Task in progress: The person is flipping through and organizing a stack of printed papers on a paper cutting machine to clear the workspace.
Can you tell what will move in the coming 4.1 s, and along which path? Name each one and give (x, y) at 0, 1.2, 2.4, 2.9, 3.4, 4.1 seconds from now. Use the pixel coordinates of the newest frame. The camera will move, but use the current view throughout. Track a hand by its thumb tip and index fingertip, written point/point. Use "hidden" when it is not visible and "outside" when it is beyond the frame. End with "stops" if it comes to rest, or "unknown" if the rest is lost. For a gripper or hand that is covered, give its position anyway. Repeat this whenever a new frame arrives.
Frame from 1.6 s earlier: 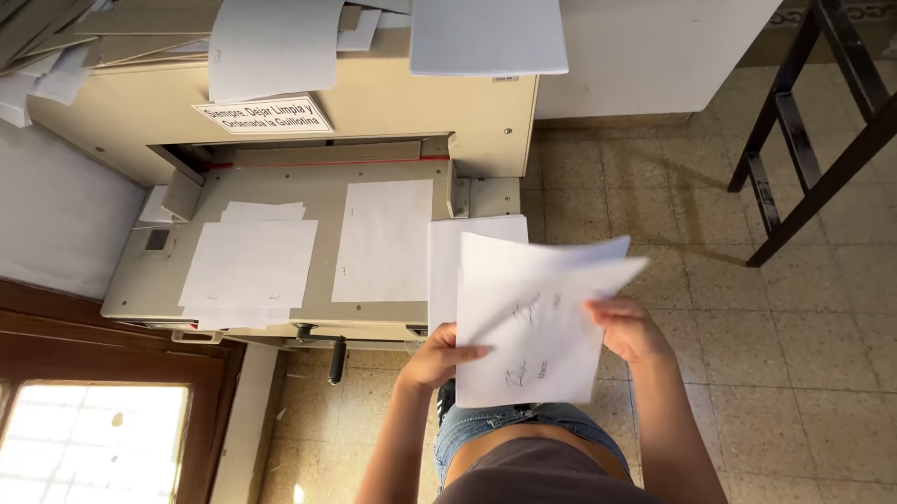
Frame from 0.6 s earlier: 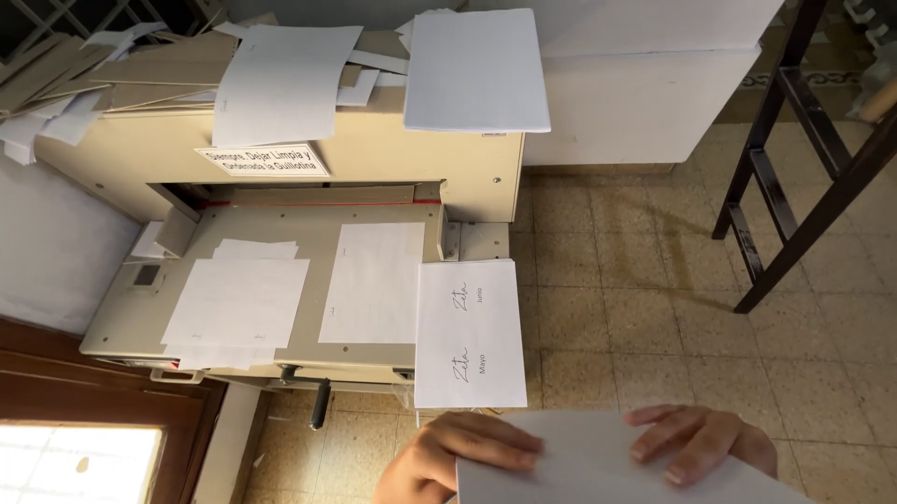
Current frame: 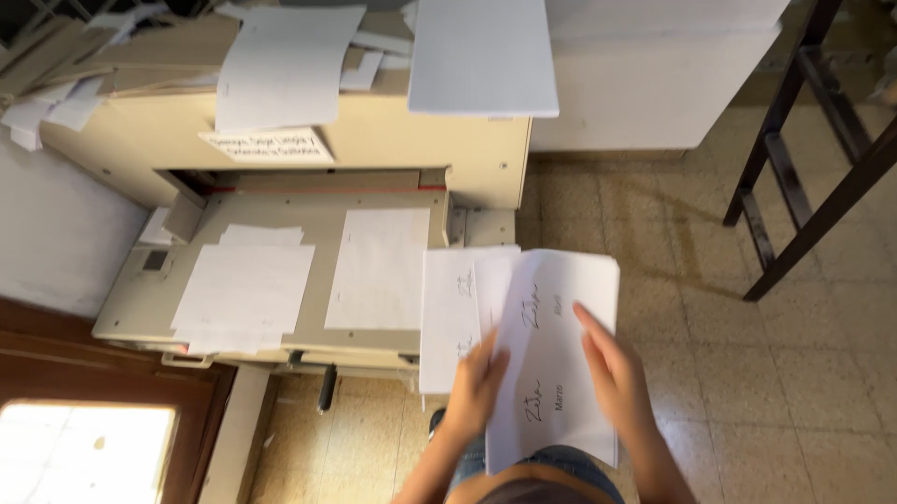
paper stack printed Marzo/Abril: (552, 358) (543, 327) (495, 307) (499, 302) (510, 305) (503, 300)
left hand: (504, 350)/(519, 322) (447, 266)/(466, 245) (422, 252)/(440, 259) (468, 316)/(461, 257) (465, 314)/(466, 290) (455, 296)/(431, 244)
right hand: (585, 342)/(576, 308) (583, 277)/(586, 297) (543, 262)/(546, 283) (538, 274)/(537, 287) (554, 293)/(548, 303) (541, 299)/(535, 308)

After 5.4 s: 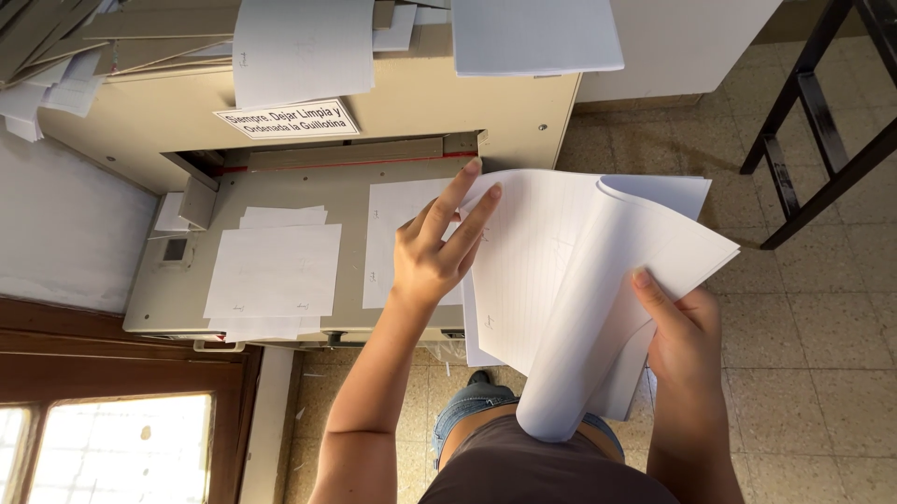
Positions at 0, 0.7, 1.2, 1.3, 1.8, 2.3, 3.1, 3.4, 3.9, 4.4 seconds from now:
paper stack printed Marzo/Abril: (586, 291) (590, 265) (553, 280) (546, 283) (541, 286) (553, 292) (567, 278) (579, 264) (549, 282) (548, 278)
left hand: (469, 206)/(498, 193) (489, 257)/(500, 258) (524, 294)/(497, 245) (523, 297)/(500, 257) (538, 304)/(522, 261) (473, 229)/(452, 184) (479, 233)/(461, 215) (490, 270)/(508, 292) (530, 299)/(533, 285) (504, 285)/(510, 269)
right hand: (630, 270)/(626, 274) (641, 231)/(636, 245) (576, 228)/(580, 241) (570, 231)/(575, 241) (551, 257)/(554, 280) (591, 265)/(597, 289) (610, 258)/(608, 279) (631, 253)/(629, 269) (566, 248)/(565, 262) (582, 257)/(576, 266)

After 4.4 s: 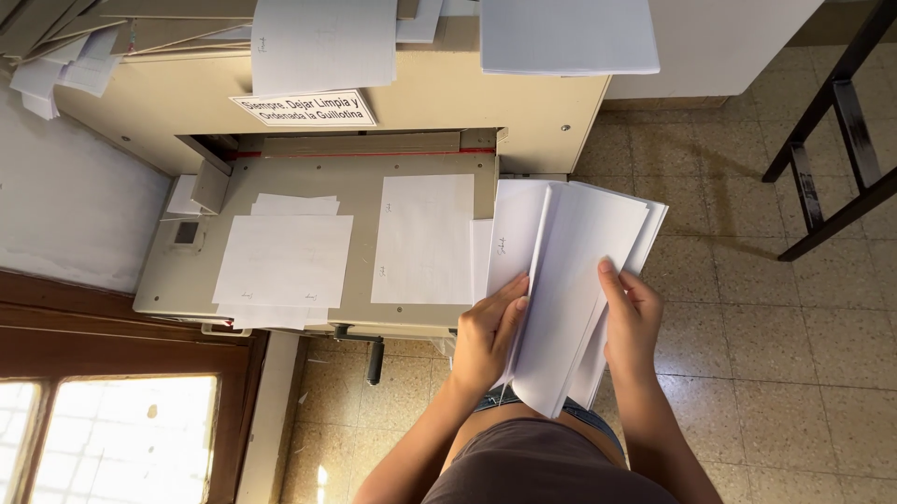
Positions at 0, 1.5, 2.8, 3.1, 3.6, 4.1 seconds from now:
paper stack printed Marzo/Abril: (568, 291) (603, 316) (593, 293) (610, 306) (615, 326) (635, 355)
left hand: (523, 298)/(530, 281) (523, 232)/(531, 205) (499, 292)/(511, 285) (542, 317)/(532, 265) (522, 304)/(541, 328) (556, 335)/(582, 335)
right hand: (604, 270)/(596, 278) (641, 293)/(641, 310) (639, 272)/(642, 293) (636, 285)/(635, 305) (660, 303)/(664, 325) (681, 312)/(682, 323)

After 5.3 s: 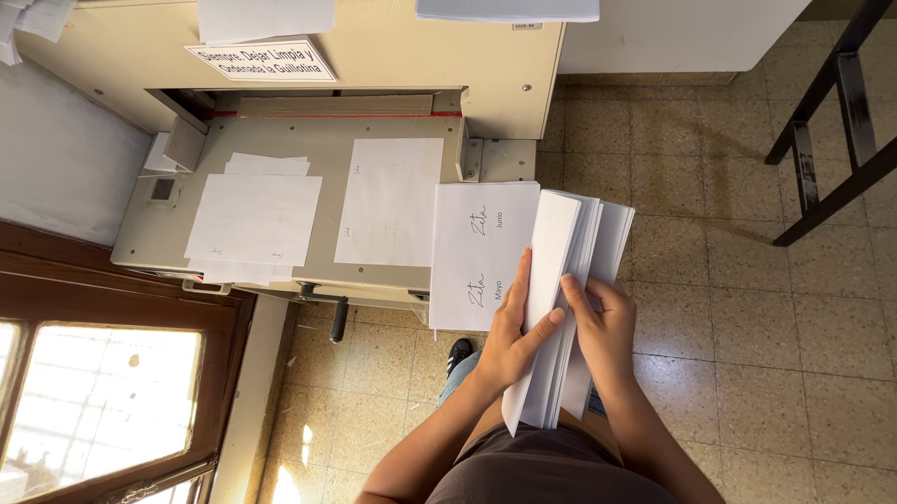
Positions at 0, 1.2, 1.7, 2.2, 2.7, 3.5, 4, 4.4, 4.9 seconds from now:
paper stack printed Marzo/Abril: (563, 305) (558, 296) (545, 301) (552, 303) (549, 303) (545, 301) (534, 297) (546, 301) (534, 295)
left hand: (563, 311)/(524, 245) (522, 284)/(528, 244) (498, 275)/(530, 271) (532, 299)/(530, 249) (523, 290)/(529, 240) (493, 268)/(523, 263) (493, 267)/(525, 263) (527, 289)/(521, 240) (486, 270)/(518, 255)
right hand: (565, 280)/(563, 282) (552, 279)/(566, 267) (546, 291)/(554, 249) (531, 287)/(545, 250) (527, 280)/(544, 244) (559, 275)/(556, 248) (546, 270)/(562, 222) (532, 277)/(533, 252) (540, 277)/(535, 239)

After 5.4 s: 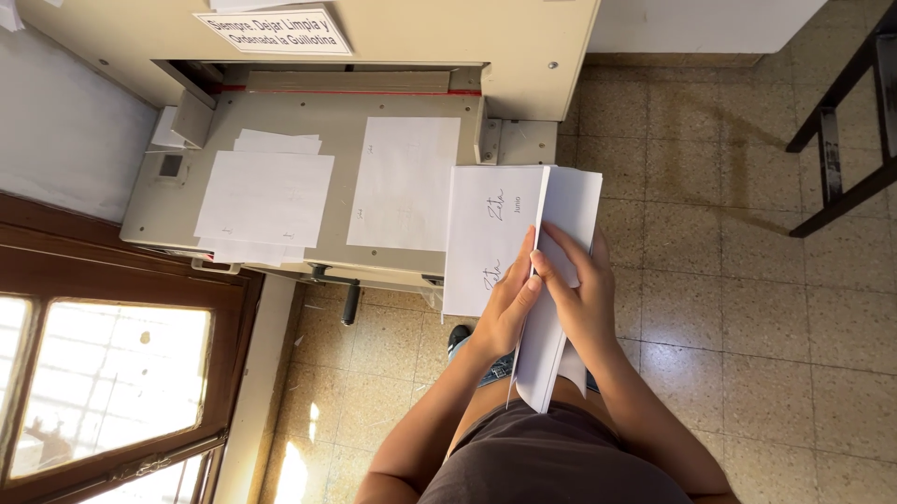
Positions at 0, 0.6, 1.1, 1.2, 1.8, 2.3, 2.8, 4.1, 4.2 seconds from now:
paper stack printed Marzo/Abril: (555, 283) (486, 256) (441, 253) (437, 254) (408, 265) (399, 259) (411, 265) stops
left hand: (537, 275)/(531, 222) (451, 242)/(466, 198) (415, 235)/(443, 203) (417, 245)/(440, 218) (388, 241)/(432, 226) (372, 225)/(406, 242) (389, 227)/(426, 230) (379, 228)/(423, 249) (379, 229)/(423, 248)
right hand: (535, 253)/(547, 223) (493, 230)/(504, 193) (417, 230)/(446, 184) (400, 230)/(438, 184) (365, 241)/(394, 196) (407, 248)/(407, 193) (386, 233)/(418, 197) stops

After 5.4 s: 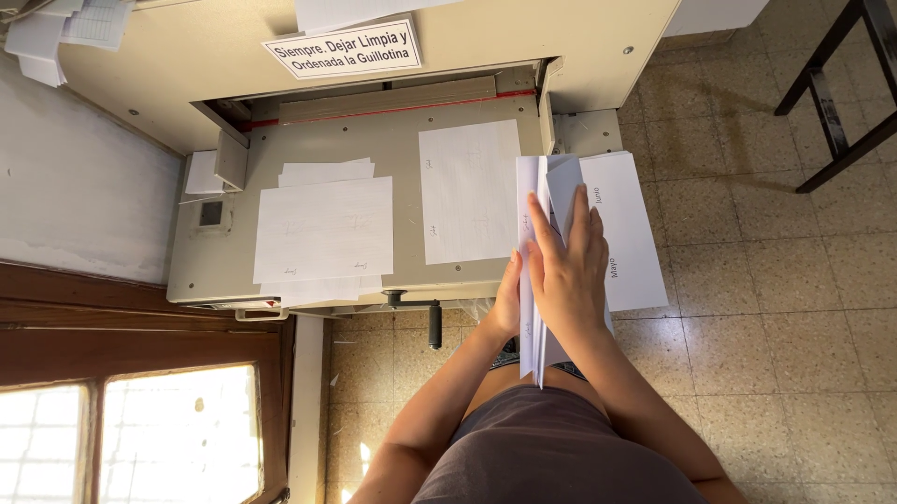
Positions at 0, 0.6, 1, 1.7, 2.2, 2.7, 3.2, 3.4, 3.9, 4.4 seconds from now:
paper stack printed Marzo/Abril: (549, 266) (550, 263) (547, 258) (580, 256) (614, 271) (584, 235) (597, 228) (608, 220) (617, 212) (598, 255)
left hand: (516, 233)/(558, 255) (515, 223)/(564, 240) (516, 222)/(568, 236) (533, 227)/(590, 227) (573, 277)/(558, 258) (533, 287)/(512, 289) (568, 272)/(549, 254) (583, 279)/(572, 269) (609, 216)/(587, 227) (567, 263)/(544, 257)
right hand: (537, 244)/(533, 196) (529, 237)/(544, 192) (536, 239)/(535, 194) (569, 234)/(575, 191) (645, 253)/(650, 234) (630, 247)/(656, 232) (628, 232)/(629, 224) (654, 241)/(652, 214) (617, 228)/(636, 201) (614, 251)/(623, 248)

